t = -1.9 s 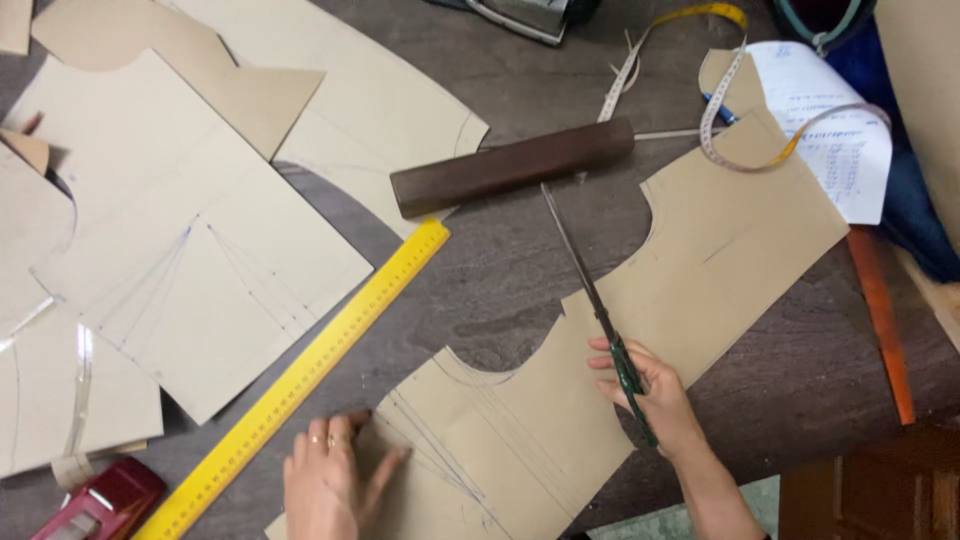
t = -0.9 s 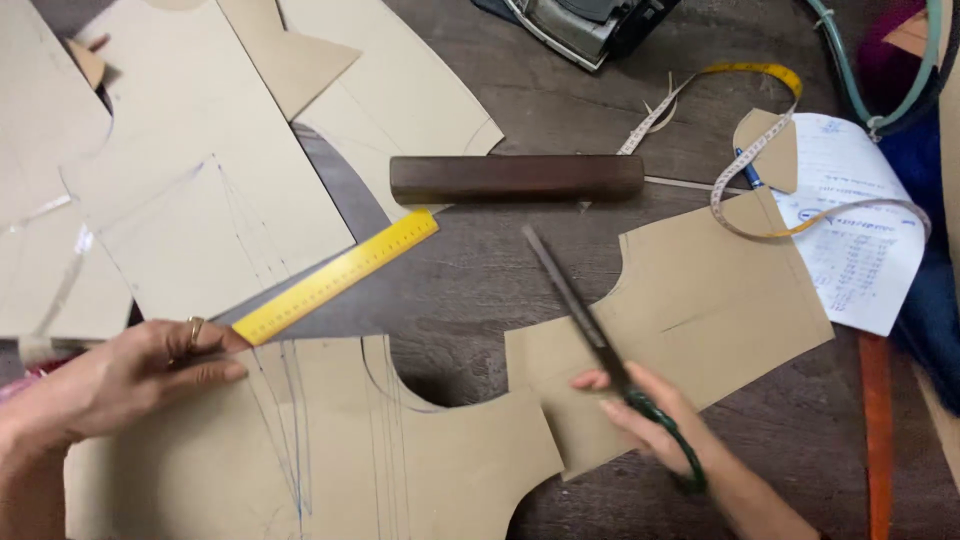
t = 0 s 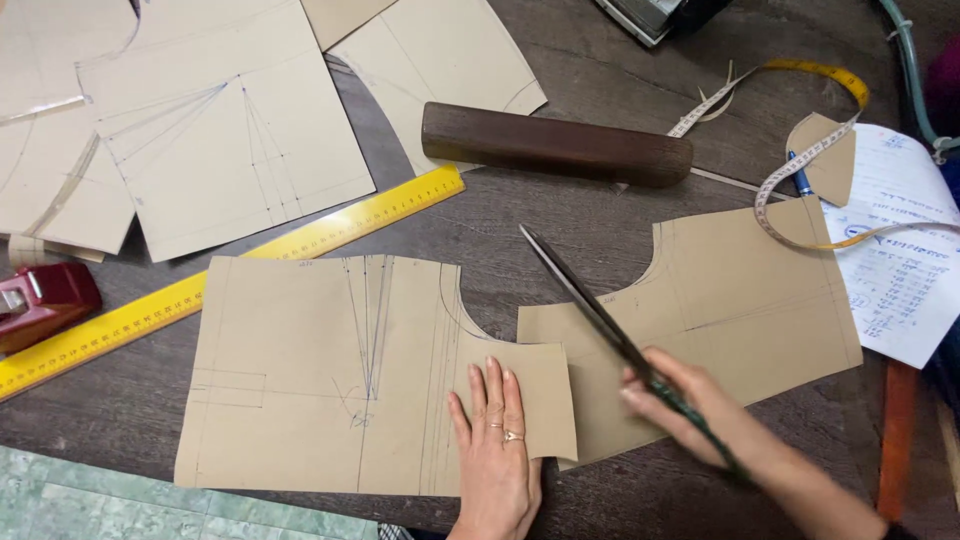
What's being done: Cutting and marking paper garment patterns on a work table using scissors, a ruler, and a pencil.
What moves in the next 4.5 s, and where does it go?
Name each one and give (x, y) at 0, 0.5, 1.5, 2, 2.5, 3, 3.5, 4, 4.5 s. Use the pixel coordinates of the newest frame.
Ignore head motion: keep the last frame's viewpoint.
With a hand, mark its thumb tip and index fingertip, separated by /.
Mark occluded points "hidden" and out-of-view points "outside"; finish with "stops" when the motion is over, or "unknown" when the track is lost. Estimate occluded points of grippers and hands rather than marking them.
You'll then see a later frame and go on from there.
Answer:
green-handled scissors: (638, 360) (648, 396) (653, 375) (655, 377) (668, 374) (663, 386) (643, 400) (642, 400) (628, 397)
brown paper bodice pattern with dart lines: (375, 378) (375, 377) (376, 374) (379, 373) (380, 374) (358, 365) (371, 367) stops
left hand: (539, 457)/(509, 373) (547, 455)/(518, 371) (545, 448)/(522, 374) (549, 454)/(523, 373) (549, 447)/(535, 374) (517, 465)/(521, 391) (532, 460)/(534, 386) (541, 467)/(537, 384) (541, 462)/(537, 383)
right hand: (623, 396)/(620, 390) (663, 423)/(646, 429) (650, 395)/(614, 389) (655, 397)/(619, 380) (672, 392)/(637, 377) (663, 409)/(646, 420) (637, 417)/(650, 431) (633, 418)/(629, 431) (613, 413)/(574, 411)

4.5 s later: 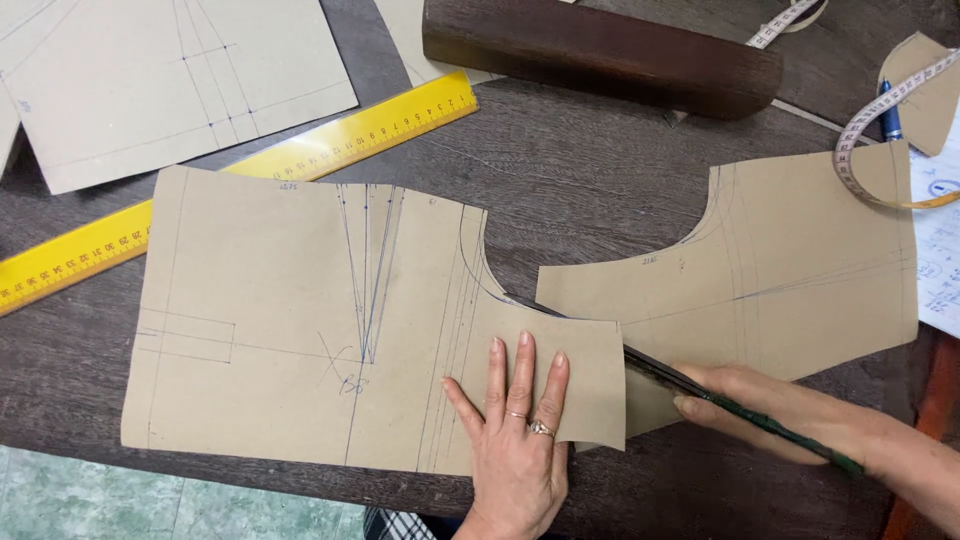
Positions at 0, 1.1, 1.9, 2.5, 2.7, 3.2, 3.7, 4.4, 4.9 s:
green-handled scissors: (684, 386) (680, 390) (680, 392) (679, 397) (677, 398) (674, 399) (670, 399) (681, 399) (664, 394)
brown paper bodice pattern with dart lines: (367, 330) (368, 335) (371, 337) (373, 341) (374, 343) (374, 345) (374, 350) (386, 364) (393, 369)
left hand: (560, 441)/(565, 359) (567, 430)/(565, 355) (567, 437)/(567, 354) (572, 435)/(568, 352) (573, 434)/(568, 352) (576, 434)/(571, 352) (577, 435)/(570, 350) (576, 424)/(567, 360) (581, 424)/(571, 360)
right hand: (667, 406)/(610, 395) (661, 408)/(613, 398) (654, 411)/(613, 405) (651, 412)/(599, 390) (647, 411)/(593, 380) (642, 412)/(595, 406) (638, 413)/(590, 400) (670, 422)/(618, 387) (641, 411)/(579, 374)

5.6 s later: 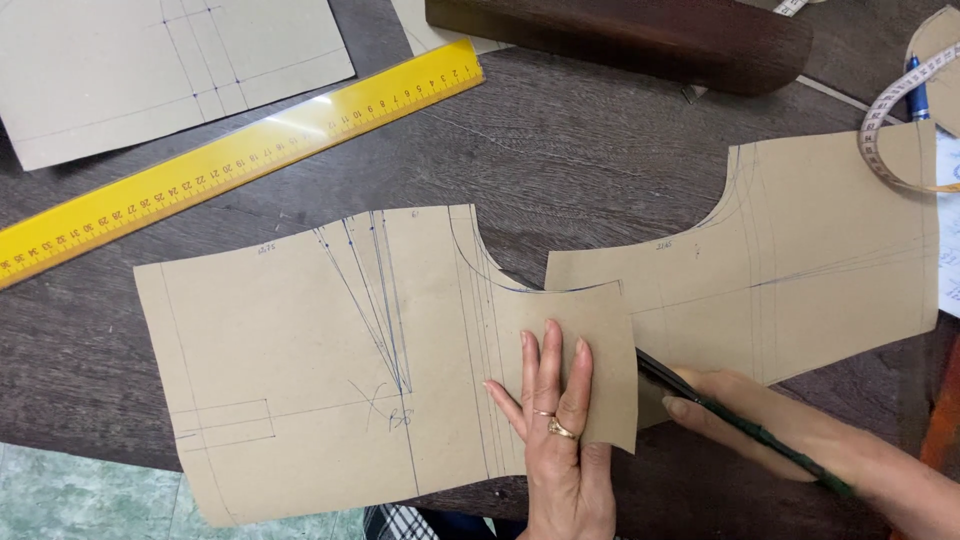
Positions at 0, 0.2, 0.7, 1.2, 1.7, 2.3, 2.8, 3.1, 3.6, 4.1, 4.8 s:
green-handled scissors: (682, 388) (680, 388) (674, 388) (671, 386) (667, 385) (663, 386) (658, 382) (657, 381) (655, 382) (713, 414) (711, 424)
brown paper bodice pattern with dart lines: (399, 361) (400, 362) (400, 364) (405, 367) (417, 373) (422, 377) (423, 381) (426, 381) (440, 388) (450, 392) (437, 373)
left hand: (595, 413)/(586, 345) (600, 416)/(587, 343) (594, 432)/(585, 344) (595, 436)/(589, 343) (600, 449)/(593, 348) (604, 415)/(593, 341) (603, 411)/(589, 339) (604, 409)/(590, 337) (604, 407)/(591, 339) (585, 395)/(608, 344) (523, 332)/(478, 271)
right hand: (659, 404)/(597, 388) (658, 405)/(592, 383) (651, 406)/(587, 364) (650, 405)/(596, 389) (645, 404)/(586, 363) (645, 406)/(589, 387) (641, 404)/(578, 374) (641, 399)/(581, 379) (643, 406)/(578, 366) (668, 391)/(599, 372) (689, 352)/(653, 344)

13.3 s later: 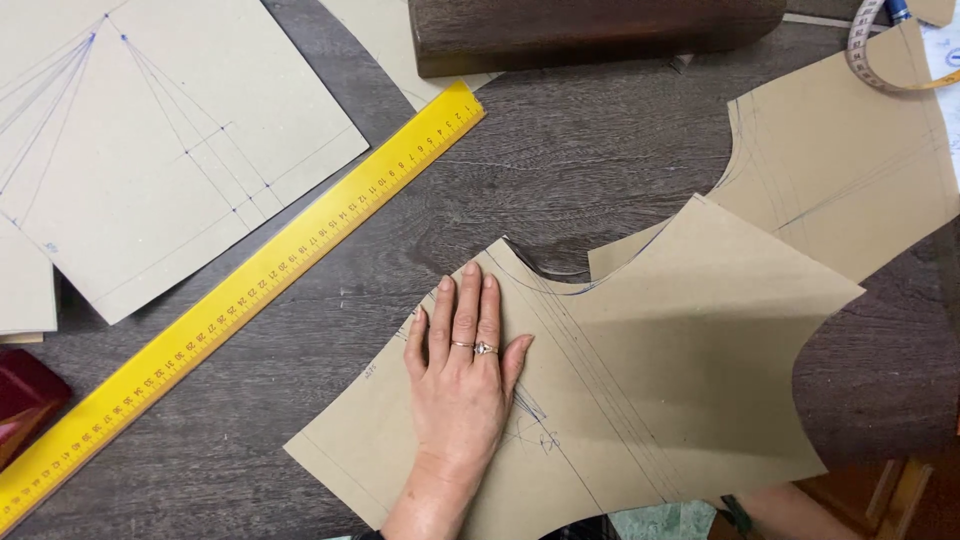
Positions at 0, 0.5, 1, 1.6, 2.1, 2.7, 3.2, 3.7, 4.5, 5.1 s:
green-handled scissors: hidden hidden (808, 334) (908, 300) (943, 277) (959, 273) (947, 277) outside outside outside
brown paper bodice pattern with dart lines: (540, 393) (546, 393) (514, 392) (519, 362) (519, 362) (518, 355) (439, 397) (419, 398) (434, 402) (434, 402)
plain brown paper bodice pattern: (802, 210) (802, 210) (802, 210) (802, 210) (802, 210) (802, 210) (802, 210) (802, 210) (802, 210) (775, 220)
thin curved paper trimming: hidden (525, 245) (525, 245) (519, 233) (629, 32) outside stops
left hand: (531, 332)/(489, 277) (536, 333)/(495, 278) (523, 278)/(501, 256) (518, 255)/(510, 250) (677, 21)/(674, 38) (667, 366)/(663, 292) (577, 395)/(572, 325) (543, 394)/(535, 326) stops

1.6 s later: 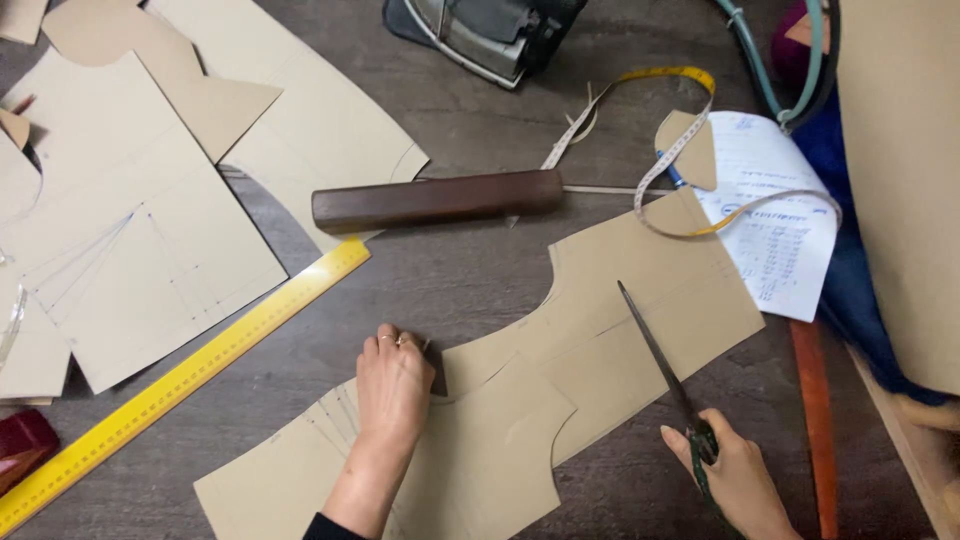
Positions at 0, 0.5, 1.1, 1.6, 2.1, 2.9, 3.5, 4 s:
green-handled scissors: (684, 408) (720, 391) (755, 389) (747, 392) (767, 396) (835, 406) (842, 415) (842, 415)
brown paper bodice pattern with dart lines: (398, 457) (398, 457) (394, 442) (320, 471) (305, 470) (308, 471) (308, 471) (302, 496)
thin curved paper trimming: (427, 343) (488, 211) (476, 129) stops
left hand: (413, 362)/(409, 357) (481, 218)/(482, 227) (525, 459)/(499, 395) (438, 478)/(421, 417) (415, 477)/(398, 417) (413, 478)/(396, 418) (414, 481)/(397, 420) (418, 488)/(403, 427)
right hand: (666, 435)/(694, 448) (692, 426)/(718, 423) (725, 434)/(764, 415) (739, 435)/(759, 394) (755, 439)/(777, 399) (826, 447)/(849, 408) (684, 311)/(727, 264) (728, 242)/(719, 231)

